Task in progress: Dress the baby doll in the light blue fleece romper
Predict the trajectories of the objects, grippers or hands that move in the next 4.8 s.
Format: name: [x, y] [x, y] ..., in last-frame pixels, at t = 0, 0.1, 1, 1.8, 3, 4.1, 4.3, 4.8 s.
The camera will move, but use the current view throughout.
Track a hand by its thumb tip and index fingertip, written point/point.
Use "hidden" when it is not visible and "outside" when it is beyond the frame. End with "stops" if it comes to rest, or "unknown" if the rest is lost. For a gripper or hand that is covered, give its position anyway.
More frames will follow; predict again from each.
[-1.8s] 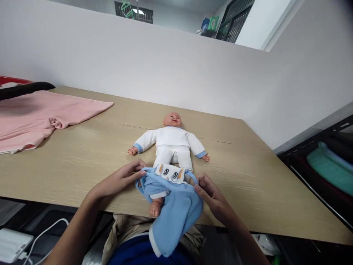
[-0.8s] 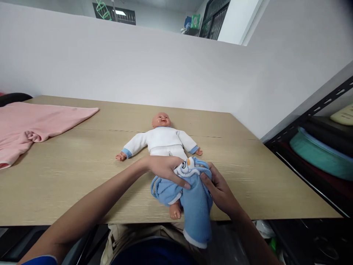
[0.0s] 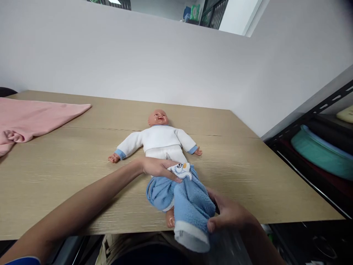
light blue fleece romper: [184, 199] [185, 196] [184, 195] [188, 190] [189, 198] [179, 186] [176, 186] [176, 181]
left hand: [183, 186]/[184, 182] [184, 186]/[182, 184] [193, 196]/[191, 194] [187, 190]/[187, 181] [184, 194]/[184, 180] [186, 187]/[189, 179] [192, 185]/[188, 182] [164, 191]/[157, 178]
right hand: [213, 230]/[182, 195] [207, 221]/[185, 190] [197, 201]/[192, 175] [200, 196]/[196, 181] [201, 210]/[200, 197] [200, 195]/[198, 181] [197, 186]/[192, 176] [190, 162]/[188, 160]

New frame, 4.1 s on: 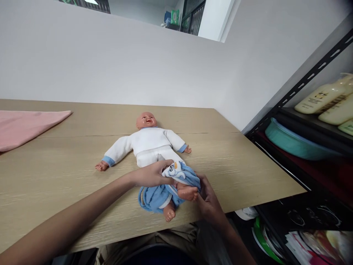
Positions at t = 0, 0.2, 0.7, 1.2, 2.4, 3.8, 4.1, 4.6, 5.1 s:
baby doll in white top: [153, 150] [153, 150] [153, 149] [153, 149] [155, 151] [153, 143] [155, 146] [153, 142] [151, 146]
light blue fleece romper: [171, 184] [169, 185] [168, 180] [156, 168] [155, 163] [151, 149] [151, 149] [148, 146] [147, 152]
left hand: [177, 184]/[180, 176] [183, 181]/[179, 179] [157, 191]/[149, 180] [138, 155]/[138, 159] [131, 149]/[135, 151] [131, 131]/[131, 135] [129, 133]/[130, 136] [133, 143]/[133, 141] [124, 127]/[126, 132]
right hand: [191, 190]/[189, 177] [188, 182]/[184, 173] [180, 160]/[178, 158] [168, 150]/[168, 151] [173, 142]/[168, 147] [156, 125]/[155, 123] [125, 134]/[117, 134] [133, 125]/[122, 123] [129, 128]/[131, 128]

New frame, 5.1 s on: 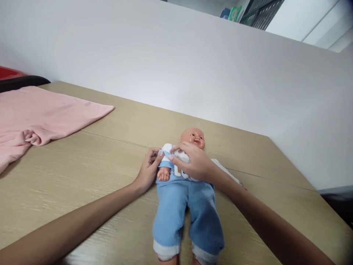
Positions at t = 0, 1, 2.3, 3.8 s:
baby doll in white top: [186, 181] [189, 180] [197, 185] [198, 184]
light blue fleece romper: [186, 202] [193, 201] [202, 208] [201, 205]
left hand: [163, 152]/[163, 155] [175, 152]/[174, 152] [162, 172]/[168, 159] [225, 175]/[224, 171]
right hand: [170, 157]/[170, 154] [183, 151]/[186, 150] [217, 171]/[217, 172] [221, 187]/[219, 178]

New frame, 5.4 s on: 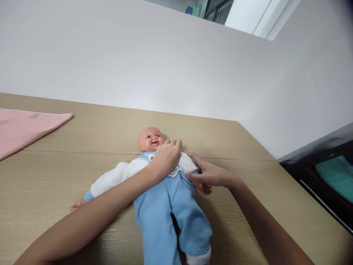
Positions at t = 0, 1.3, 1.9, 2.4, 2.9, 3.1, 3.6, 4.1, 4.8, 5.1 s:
light blue fleece romper: [169, 204] [171, 202] [173, 208] [170, 215] [170, 215] [170, 215] [170, 215] [170, 215] [163, 208] [164, 208]
left hand: [174, 150]/[178, 149] [179, 152]/[183, 153] [173, 148]/[174, 148] [137, 144]/[136, 143] [151, 187]/[148, 180] [168, 260]/[165, 233] outside outside outside outside
right hand: [189, 173]/[183, 151] [206, 172]/[211, 159] [203, 174]/[205, 160] [202, 173]/[202, 160] [198, 181]/[201, 170] [196, 184]/[200, 170] [198, 188]/[201, 174] [198, 188]/[201, 174] stops

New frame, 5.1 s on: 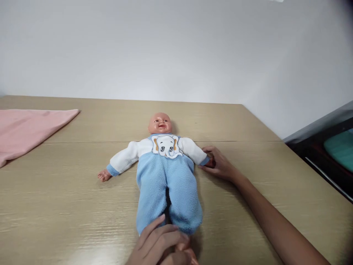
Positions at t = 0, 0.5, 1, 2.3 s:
baby doll in white top: [165, 162] [166, 165] [161, 161] [138, 155]
light blue fleece romper: [167, 183] [166, 186] [164, 193] [134, 176]
left hand: [173, 259]/[186, 249] [153, 180]/[154, 168] [187, 137]/[181, 124] [119, 116]/[119, 116]
right hand: [201, 166]/[203, 153] [207, 155]/[211, 145] [183, 131]/[192, 97] [151, 144]/[157, 147]

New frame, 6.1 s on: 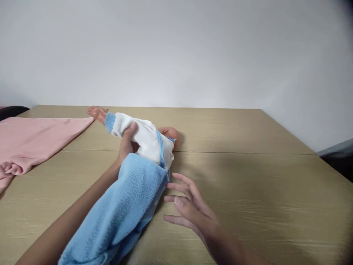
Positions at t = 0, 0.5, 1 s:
baby doll in white top: hidden [166, 196] [172, 202]
light blue fleece romper: hidden [151, 229] [163, 230]
right hand: [174, 196]/[174, 176] [208, 171]/[183, 177] [217, 178]/[201, 190]

